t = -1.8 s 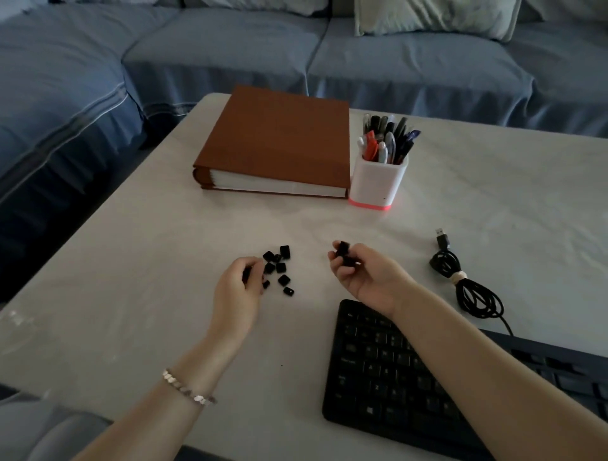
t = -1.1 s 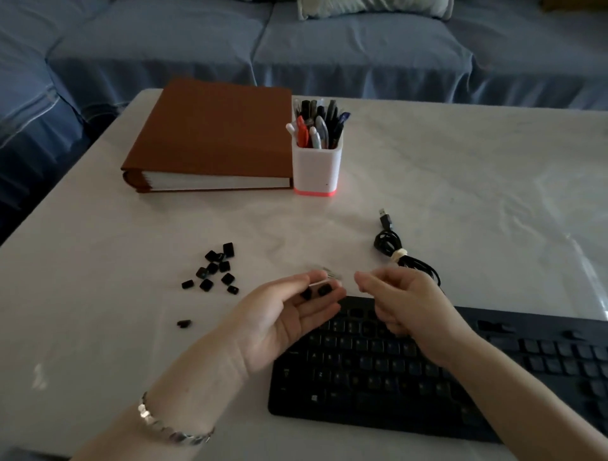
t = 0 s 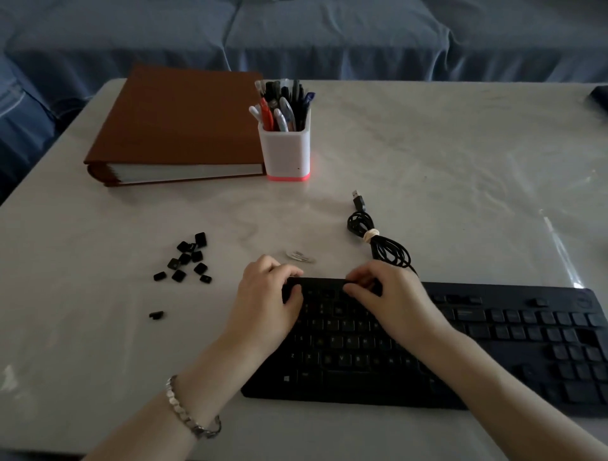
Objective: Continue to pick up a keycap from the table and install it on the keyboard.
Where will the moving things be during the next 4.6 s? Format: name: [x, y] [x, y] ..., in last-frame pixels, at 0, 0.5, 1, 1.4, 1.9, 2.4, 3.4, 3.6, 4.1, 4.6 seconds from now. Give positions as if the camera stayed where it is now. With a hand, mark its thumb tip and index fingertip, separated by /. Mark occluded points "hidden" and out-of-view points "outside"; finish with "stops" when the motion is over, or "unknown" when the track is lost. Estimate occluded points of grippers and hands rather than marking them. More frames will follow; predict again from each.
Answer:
small black keycap: [348, 282] [322, 289] [325, 290] [330, 288] [327, 290] stops
left hand: [298, 280]/[304, 270] [314, 291]/[315, 270] [332, 291]/[337, 266] [306, 270]/[308, 258] [325, 282]/[314, 278] [330, 287]/[311, 281] stops
right hand: [344, 281]/[343, 275] [318, 294]/[317, 286] [321, 296]/[324, 285] [330, 297]/[330, 295] [321, 284]/[326, 284] [324, 286]/[323, 284] [322, 294]/[321, 288] [322, 291]/[317, 285] [324, 287]/[318, 286] [332, 303]/[334, 304]

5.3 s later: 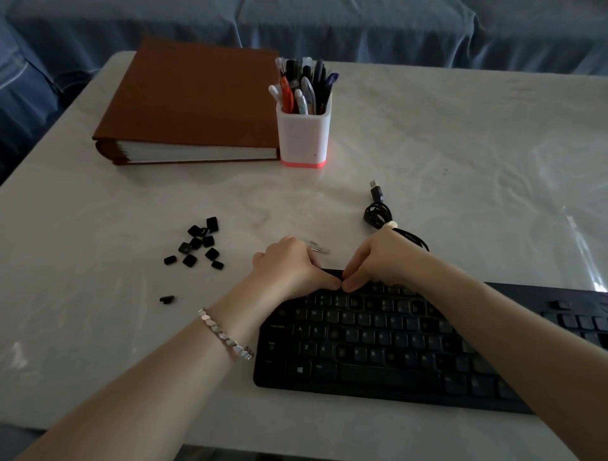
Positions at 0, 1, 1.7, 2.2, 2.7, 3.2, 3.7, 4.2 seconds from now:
black keycap: hidden [412, 297] [412, 304] [431, 338] [491, 330] [473, 321] [443, 348] [479, 356]
left hand: [345, 277]/[327, 274] [347, 269]/[383, 261] [419, 315]/[422, 290] [430, 346]/[437, 327] [396, 310]/[405, 302] [417, 318]/[422, 306] [447, 348]/[444, 351] [454, 341]/[456, 352]
right hand: [338, 285]/[336, 273] [417, 292]/[397, 282] [423, 308]/[404, 295] [424, 339]/[419, 329] [476, 338]/[475, 321] [468, 326]/[467, 307] [438, 349]/[439, 339] [470, 370]/[470, 353]

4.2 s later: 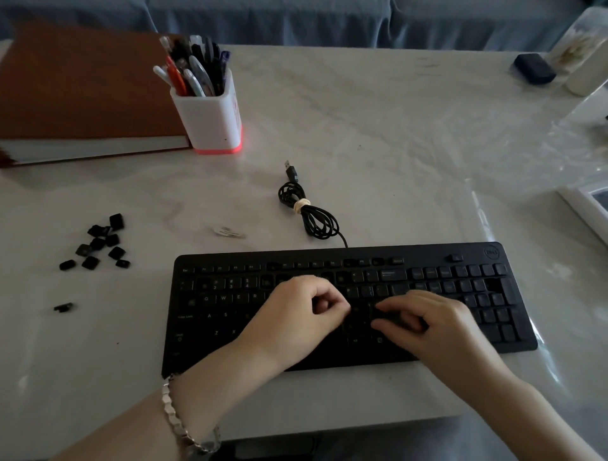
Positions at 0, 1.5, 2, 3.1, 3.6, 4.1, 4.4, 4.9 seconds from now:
black keycap: [376, 314] [358, 308] [356, 305] hidden hidden hidden hidden hidden
black keycap: hidden hidden hidden [290, 282] [305, 268] [313, 279] [311, 299] [249, 292]
left hand: [352, 304]/[353, 313] [330, 309]/[341, 294] [323, 315]/[346, 301] [311, 290]/[312, 250] [315, 282]/[314, 256] [326, 292]/[318, 261] [318, 312]/[318, 288] [232, 295]/[237, 273]
right hand: [368, 328]/[369, 313] [354, 314]/[352, 299] [351, 303]/[354, 294] [285, 281]/[279, 287] [316, 264]/[300, 289] [318, 286]/[300, 291] [306, 292]/[292, 301] [236, 298]/[236, 284]

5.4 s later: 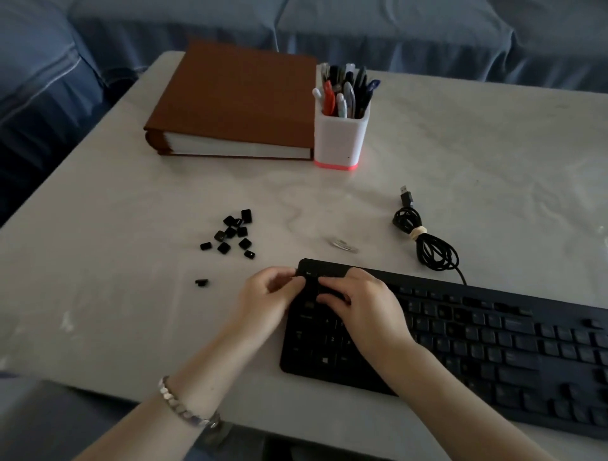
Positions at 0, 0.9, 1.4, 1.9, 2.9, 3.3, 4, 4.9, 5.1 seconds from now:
black keycap: hidden hidden hidden [400, 289] [414, 304] [416, 317] [408, 298] [384, 300] [383, 299]
left hand: [302, 278]/[304, 271] [320, 287]/[309, 273] [332, 287]/[314, 269] [334, 275]/[329, 239] [430, 316]/[418, 299] [421, 328]/[424, 312] [345, 270]/[350, 262] [354, 269]/[363, 260] [355, 269]/[362, 259]
right hand: [316, 287]/[311, 265] [331, 283]/[326, 263] [418, 293]/[392, 275] [397, 289]/[380, 279] [431, 321]/[404, 301] [414, 317]/[404, 311] [400, 304]/[400, 288] [378, 305]/[379, 294] [379, 304]/[376, 291]

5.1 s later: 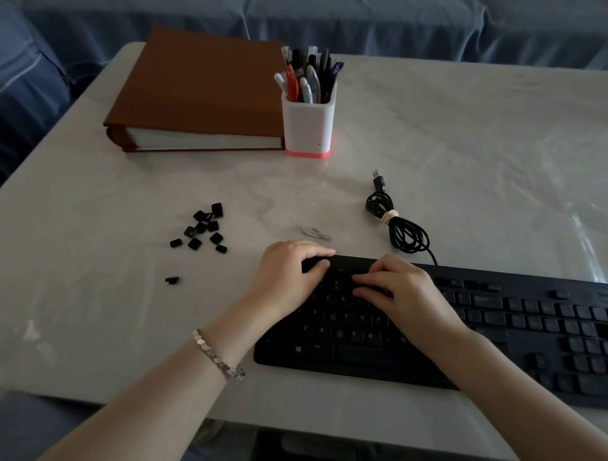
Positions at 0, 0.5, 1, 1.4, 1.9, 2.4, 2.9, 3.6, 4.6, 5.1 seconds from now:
black keycap: hidden hidden hidden hidden hidden hidden [386, 283] [383, 289] [507, 338] outside
left hand: [326, 257]/[334, 246] [326, 256]/[333, 247] [325, 257]/[334, 247] [328, 257]/[335, 249] [328, 258]/[337, 251] [326, 256]/[336, 250] [386, 290]/[398, 269] [397, 301]/[392, 280] [492, 343]/[498, 312] [505, 308]/[503, 282]
right hand: [351, 290]/[348, 277] [353, 287]/[348, 280] [352, 291]/[347, 275] [346, 279]/[342, 264] [348, 281]/[348, 275] [394, 284]/[381, 258] [399, 278]/[372, 271] [386, 297]/[378, 291] [490, 348]/[503, 324] outside

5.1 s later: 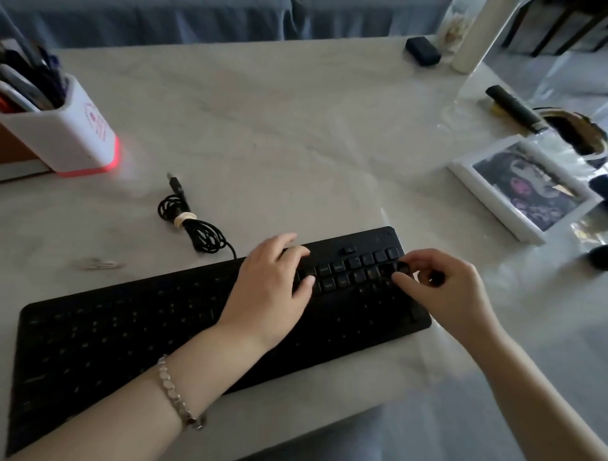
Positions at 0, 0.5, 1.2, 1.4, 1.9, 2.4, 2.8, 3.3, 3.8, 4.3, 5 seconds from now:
black keycap: [402, 269] [392, 275] [386, 271] [384, 273] [389, 269] [389, 268] [390, 267] hidden hidden hidden hidden
black keycap: [436, 278] hidden hidden hidden hidden [428, 264] [399, 271] [357, 281] [221, 295] [189, 296] [288, 282]
left hand: [306, 279]/[303, 254] [305, 274]/[291, 255] [304, 274]/[291, 254] [304, 275]/[292, 254] [304, 274]/[293, 253] [304, 275]/[292, 254] [305, 276]/[293, 258] [277, 277]/[285, 242] [216, 312]/[225, 277] [188, 306]/[191, 278] [164, 304]/[182, 281]
right hand: [390, 274]/[397, 266] [407, 280]/[379, 275] [376, 271]/[392, 270] [374, 270]/[389, 274] [384, 278]/[383, 267] [383, 271]/[383, 265] [381, 270]/[387, 263] [353, 288]/[332, 271] [223, 285]/[209, 282] [215, 299]/[173, 289] [281, 292]/[275, 273]

